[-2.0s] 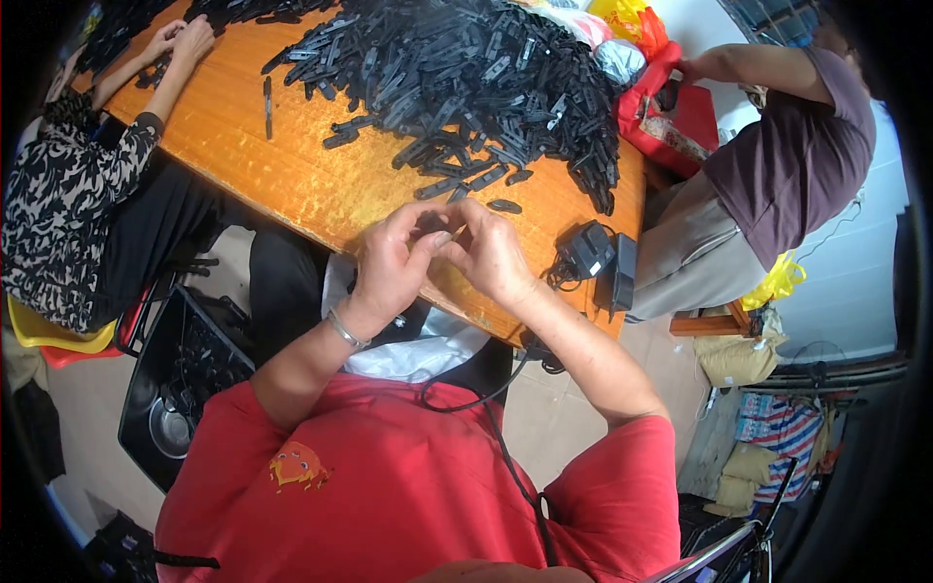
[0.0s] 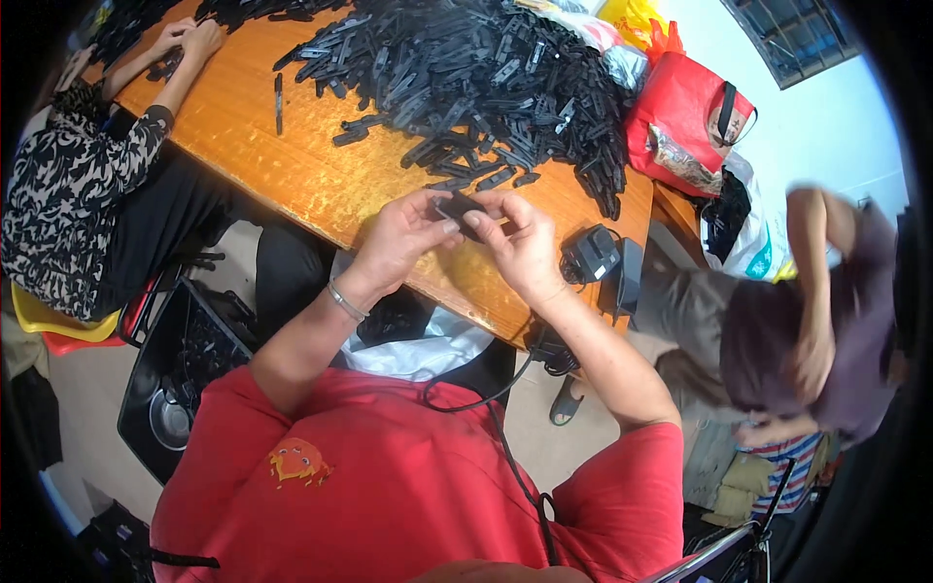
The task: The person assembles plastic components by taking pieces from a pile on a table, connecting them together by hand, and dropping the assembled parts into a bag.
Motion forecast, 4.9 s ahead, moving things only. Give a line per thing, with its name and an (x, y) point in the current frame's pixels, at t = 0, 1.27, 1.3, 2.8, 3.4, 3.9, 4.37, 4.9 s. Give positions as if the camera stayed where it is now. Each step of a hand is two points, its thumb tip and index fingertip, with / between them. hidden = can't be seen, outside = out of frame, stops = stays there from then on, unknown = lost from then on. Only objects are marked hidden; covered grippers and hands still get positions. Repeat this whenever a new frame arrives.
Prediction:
black plastic piece: (450, 210) (438, 225) (437, 227) hidden hidden hidden hidden hidden
black plastic piece: (469, 213) (449, 228) (449, 230) hidden hidden hidden hidden hidden
black plastic piece: hidden hidden hidden (456, 224) (464, 214) (449, 199) (443, 213) (396, 292)
black plastic piece: hidden hidden hidden (476, 204) (492, 187) (465, 207) (453, 218) (404, 292)
left hand: (453, 222)/(458, 201) (453, 237)/(456, 213) (453, 239)/(456, 215) (468, 223)/(471, 205) (459, 212)/(467, 190) (454, 212)/(454, 185) (453, 229)/(457, 195) (405, 306)/(415, 285)
right hand: (467, 220)/(470, 205) (447, 245)/(463, 229) (446, 247)/(463, 232) (476, 215)/(480, 194) (490, 202)/(493, 191) (472, 221)/(480, 205) (446, 240)/(465, 228) (459, 257)/(467, 242)

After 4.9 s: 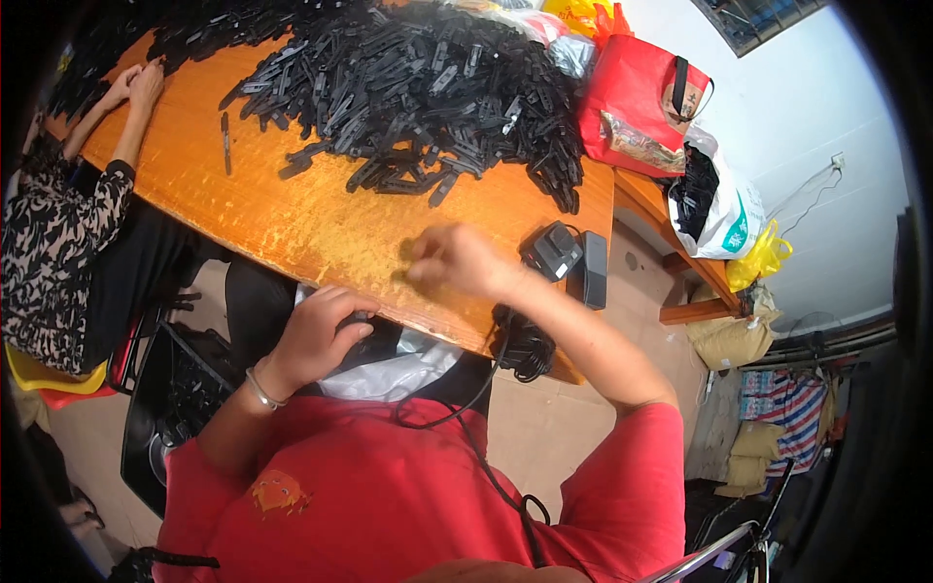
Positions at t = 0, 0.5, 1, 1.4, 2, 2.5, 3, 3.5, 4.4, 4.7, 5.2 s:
black plastic piece: hidden (409, 186) (387, 226) (345, 241) (352, 220) (373, 233) (402, 255) (408, 273) (385, 298) hidden hidden
black plastic piece: hidden (502, 145) (412, 184) (368, 225) (367, 213) (401, 237) (439, 243) (429, 275) (395, 301) hidden hidden
black plastic piece: hidden hidden (358, 203) (358, 203) (358, 203) (358, 203) (358, 203) (358, 203) (358, 203) (358, 203) (384, 211)
left hand: (365, 330)/(371, 309) (390, 199)/(399, 177) (367, 231)/(373, 219) (335, 251)/(337, 238) (354, 238)/(351, 226) (384, 253)/(382, 223) (410, 267)/(416, 235) (421, 290)/(431, 256) (400, 312)/(405, 296) (387, 365)/(390, 342) (376, 316)/(378, 309)
right hand: (414, 274)/(421, 258) (499, 160)/(502, 148) (420, 191)/(416, 182) (381, 228)/(380, 218) (374, 228)/(367, 208) (397, 260)/(400, 229) (439, 261)/(450, 245) (434, 294)/(441, 278) (397, 325)/(415, 300) (399, 277)/(400, 251) (384, 220)/(382, 207)

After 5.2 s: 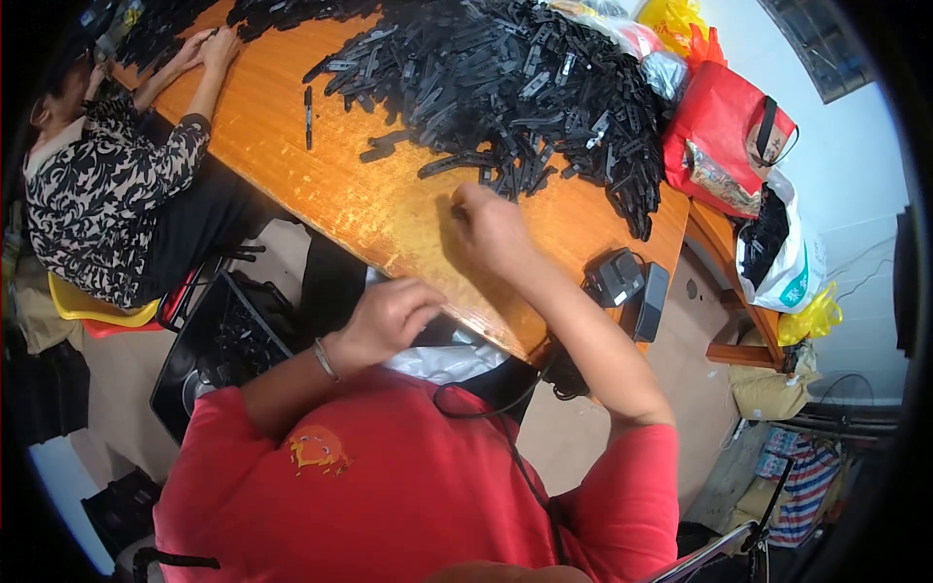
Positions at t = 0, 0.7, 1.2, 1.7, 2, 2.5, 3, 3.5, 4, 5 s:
black plastic piece: (459, 211) (495, 221) (521, 228) (535, 216) (517, 222) (502, 240) (455, 283) hidden hidden hidden
black plastic piece: hidden (504, 229) (503, 228) (505, 222) (498, 213) (492, 233) (446, 281) hidden hidden hidden
black plastic piece: hidden hidden hidden hidden hidden hidden hidden (490, 187) (490, 201) (469, 211)
black plastic piece: hidden hidden hidden hidden hidden hidden hidden hidden (527, 168) (489, 216)
left hand: (435, 311)/(439, 305) (494, 225)/(497, 218) (502, 245)/(505, 214) (503, 227)/(507, 204) (502, 228)/(508, 199) (498, 254)/(506, 225) (458, 303)/(465, 284) (486, 205)/(483, 183) (469, 206)/(471, 197) (470, 223)/(474, 201)
right hand: (458, 219)/(458, 206) (533, 262)/(538, 256) (516, 236)/(525, 224) (528, 231)/(534, 217) (516, 238)/(526, 221) (489, 256)/(510, 240) (462, 303)/(476, 282) (523, 157)/(528, 144) (527, 178)/(536, 167) (487, 223)/(492, 209)

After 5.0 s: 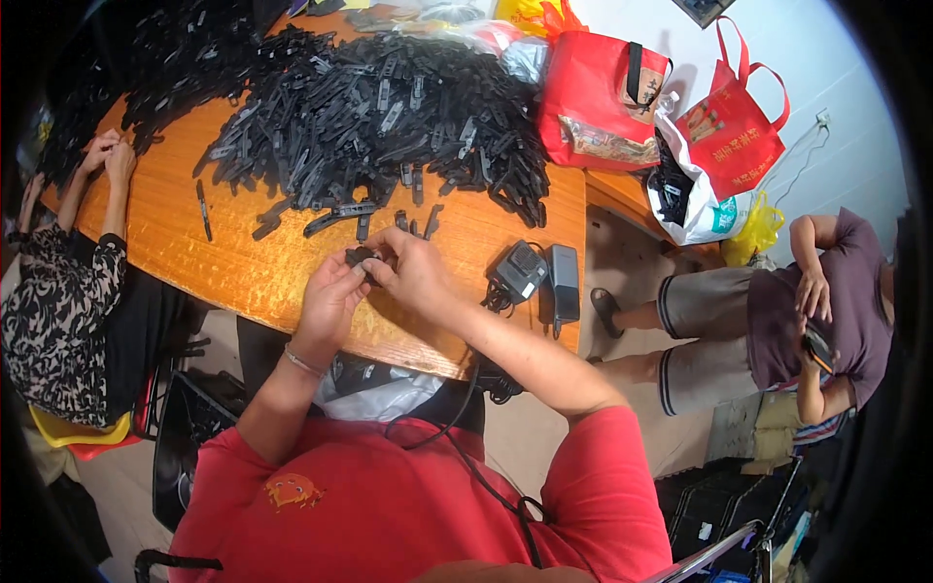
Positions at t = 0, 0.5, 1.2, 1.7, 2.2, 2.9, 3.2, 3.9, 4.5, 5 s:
black plastic piece: (357, 257) (363, 255) (366, 261) (363, 258) (367, 259) (356, 271) (351, 330) hidden hidden hidden
black plastic piece: (373, 255) (385, 265) (390, 262) (390, 251) (387, 260) (366, 275) (358, 337) hidden hidden hidden
black plastic piece: hidden hidden hidden hidden hidden hidden (395, 250) (399, 260) (360, 274) (356, 271)
black plastic piece: hidden hidden hidden hidden hidden hidden hidden hidden (413, 194) (387, 195)
left hand: (360, 267)/(360, 245) (366, 266)/(363, 237) (371, 268)/(367, 238) (370, 268)/(368, 239) (367, 267)/(368, 238) (370, 280)/(367, 260) (358, 338)/(359, 322) (393, 268)/(396, 255) (357, 273)/(364, 262) (360, 282)/(361, 263)
right hand: (373, 262)/(375, 248) (384, 276)/(384, 254) (389, 271)/(391, 256) (392, 262)/(395, 246) (384, 271)/(389, 256) (362, 299)/(390, 287) (381, 329)/(392, 312) (458, 193)/(457, 174) (430, 204)/(423, 198) (409, 203)/(399, 187)

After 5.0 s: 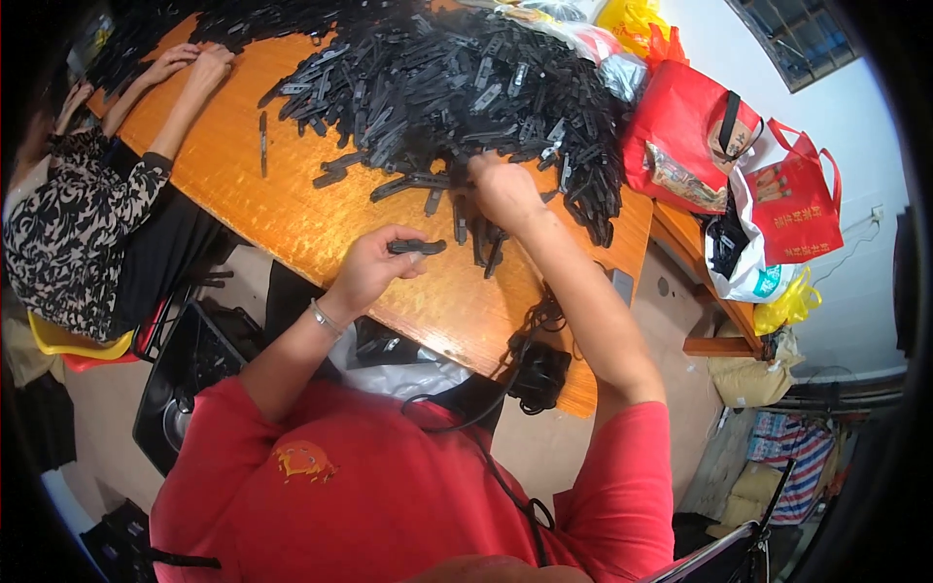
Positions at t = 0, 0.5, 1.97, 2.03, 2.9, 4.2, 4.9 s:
black plastic piece: (415, 246) (417, 242) (423, 236) (424, 236) (403, 304) hidden hidden
black plastic piece: (461, 175) (448, 247) (441, 246) (442, 246) (409, 313) hidden hidden
black plastic piece: hidden (457, 213) (457, 213) (457, 213) (457, 213) (455, 236) (455, 237)
left hand: (416, 258)/(421, 239) (424, 250)/(426, 236) (425, 249)/(431, 221) (427, 251)/(433, 221) (409, 314)/(416, 295) (458, 250)/(453, 219) (453, 244)/(458, 227)
right hand: (482, 189)/(475, 171) (449, 262)/(452, 242) (439, 257)/(452, 243) (440, 257)/(452, 242) (426, 323)/(435, 298) (478, 251)/(481, 230) (476, 252)/(484, 233)

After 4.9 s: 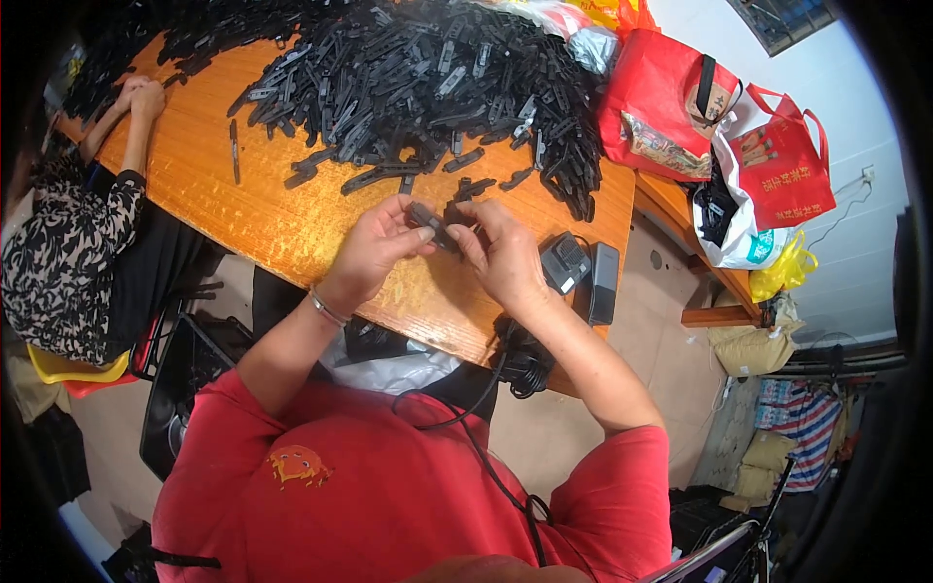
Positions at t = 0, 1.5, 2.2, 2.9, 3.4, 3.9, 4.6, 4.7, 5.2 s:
black plastic piece: (427, 222) (408, 311) hidden hidden hidden hidden hidden hidden hidden
black plastic piece: (453, 223) (409, 318) hidden hidden hidden hidden hidden hidden hidden
black plastic piece: hidden hidden (451, 231) (421, 237) (415, 241) (413, 255) (420, 226) (419, 226) (423, 234)
black plastic piece: hidden hidden hidden (535, 154) (497, 212) (455, 245) (447, 236) (446, 237) (437, 243)
left hand: (427, 229)/(432, 212) (410, 328)/(422, 314) (451, 229)/(456, 221) (428, 242)/(423, 218) (421, 253)/(413, 229) (417, 261)/(409, 251) (429, 241)/(434, 208) (428, 242)/(431, 206) (432, 256)/(433, 218)
right hand: (452, 235)/(458, 215) (470, 260)/(474, 236) (470, 246)/(469, 232) (538, 188)/(538, 188) (490, 221)/(500, 211) (458, 262)/(460, 248) (447, 251)/(455, 228) (444, 252)/(452, 230) (431, 261)/(444, 239)

